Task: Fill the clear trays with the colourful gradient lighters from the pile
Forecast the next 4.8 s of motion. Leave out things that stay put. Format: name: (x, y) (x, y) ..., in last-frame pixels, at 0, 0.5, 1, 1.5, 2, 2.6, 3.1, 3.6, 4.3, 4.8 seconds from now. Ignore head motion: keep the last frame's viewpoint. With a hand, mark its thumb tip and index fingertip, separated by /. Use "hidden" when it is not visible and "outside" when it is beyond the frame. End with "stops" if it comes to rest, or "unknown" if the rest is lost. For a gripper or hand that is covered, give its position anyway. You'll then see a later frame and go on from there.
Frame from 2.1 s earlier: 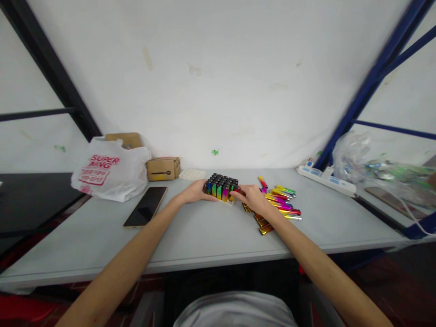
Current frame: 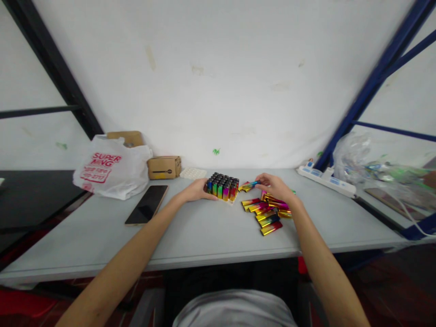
clear tray full of lighters: (222, 189) (222, 189) (222, 189) (221, 188) (222, 189) (221, 188) (220, 188) (226, 172) (225, 166) (225, 166)
clear slotted tray: (194, 173) (194, 173) (194, 173) (194, 173) (194, 173) (194, 173) (194, 173) (194, 173) (198, 170) (226, 189)
blue-gold gradient lighter: (254, 184) (255, 179) (253, 181) (252, 183) (245, 188) (233, 194) (231, 192) (236, 173) (235, 166) (235, 166)
left hand: (218, 200)/(216, 188) (218, 200)/(216, 188) (218, 200)/(216, 187) (218, 200)/(216, 187) (217, 200)/(216, 188) (218, 200)/(216, 187) (216, 199)/(214, 187) (224, 182)/(216, 179) (211, 173)/(204, 169) (216, 198)/(221, 193)
right hand: (256, 186)/(255, 182) (256, 173)/(254, 175) unknown

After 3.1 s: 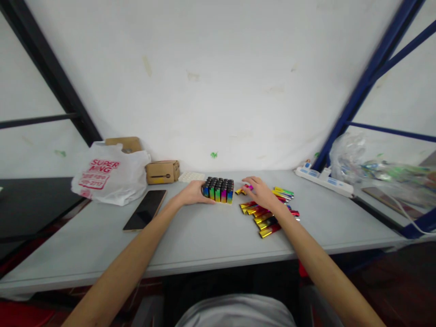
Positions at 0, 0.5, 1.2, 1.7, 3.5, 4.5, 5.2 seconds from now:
clear tray full of lighters: (218, 192) (224, 175) (223, 169) stops
clear slotted tray: (191, 177) (191, 177) (195, 174) (223, 192) (230, 196) (227, 196) (226, 196)
blue-gold gradient lighter: (230, 195) (234, 176) (233, 169) stops
red-gold gradient lighter: (240, 191) (240, 191) (245, 192) (245, 186) (247, 183) (219, 186) (215, 186)
left hand: (215, 203)/(213, 190) (223, 185)/(215, 182) (209, 176)/(202, 172) (214, 202)/(219, 196) (222, 207)/(219, 193) (222, 207)/(217, 196) (219, 205)/(217, 193)
right hand: (242, 187)/(240, 185) (243, 192)/(239, 195) (244, 192)/(238, 189) (245, 187)/(244, 188) (242, 182)/(242, 188) (216, 188)/(219, 188) (254, 199)/(252, 198)

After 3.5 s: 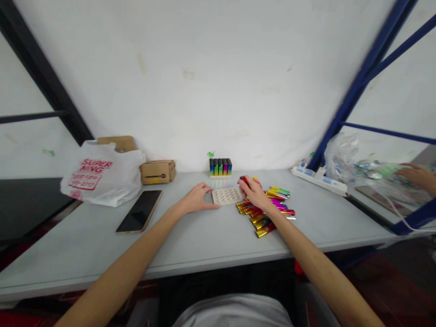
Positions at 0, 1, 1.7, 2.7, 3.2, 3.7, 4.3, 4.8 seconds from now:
red-gold gradient lighter: (244, 183) (216, 186) (213, 186) stops
magenta-gold gradient lighter: hidden hidden (252, 194) (229, 182) (231, 187) (227, 188) (220, 187) (215, 189)
right hand: (239, 182)/(239, 188) (213, 188)/(216, 188) (251, 199)/(249, 198) (224, 176)/(225, 183) (229, 178)/(233, 190) (223, 179)/(221, 184) (218, 183)/(218, 183) (213, 189)/(216, 187)

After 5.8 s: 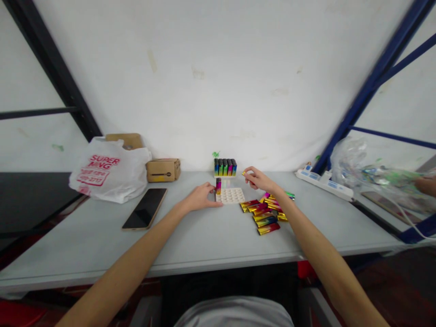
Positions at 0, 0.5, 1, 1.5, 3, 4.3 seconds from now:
red-gold gradient lighter: (248, 176) (245, 183) (247, 180) (248, 183) (229, 191) (216, 189)
right hand: (244, 173)/(242, 173) (238, 181)/(240, 184) (240, 173)/(242, 184) (241, 179)/(245, 187) (225, 189)/(231, 195) (256, 200)/(252, 198)

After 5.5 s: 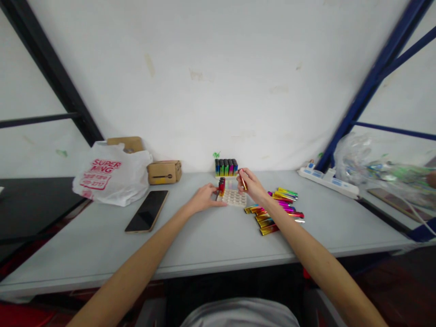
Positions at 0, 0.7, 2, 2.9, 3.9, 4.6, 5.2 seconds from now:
red-gold gradient lighter: (243, 181) (245, 183) (221, 193) stops
magenta-gold gradient lighter: hidden hidden hidden (260, 201) (238, 185) (236, 191) (230, 195)
right hand: (239, 170)/(237, 174) (238, 178)/(242, 188) (219, 193)/(224, 193) (260, 204)/(259, 203) (231, 181)/(234, 188) (231, 190)/(236, 197) (226, 190)/(230, 197)

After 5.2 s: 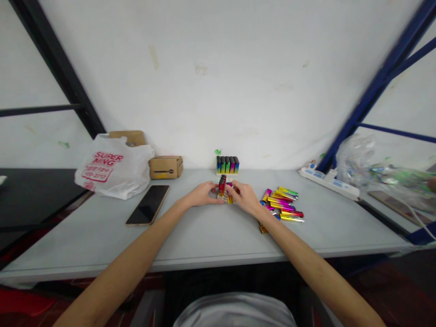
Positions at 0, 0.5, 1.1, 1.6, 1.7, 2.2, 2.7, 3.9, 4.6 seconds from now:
magenta-gold gradient lighter: (230, 192) (221, 192) (221, 192) stops
blue-gold gradient lighter: hidden hidden (254, 204) (252, 199) (250, 192) (244, 178) (244, 177) (244, 183) (231, 184)
right hand: (227, 187)/(231, 194) (221, 192)/(222, 193) (254, 203)/(251, 200) (252, 201)/(252, 200) (251, 193)/(251, 193) (245, 173)/(245, 175) (240, 170)/(240, 178) (237, 179)/(241, 188) (231, 184)/(234, 187)

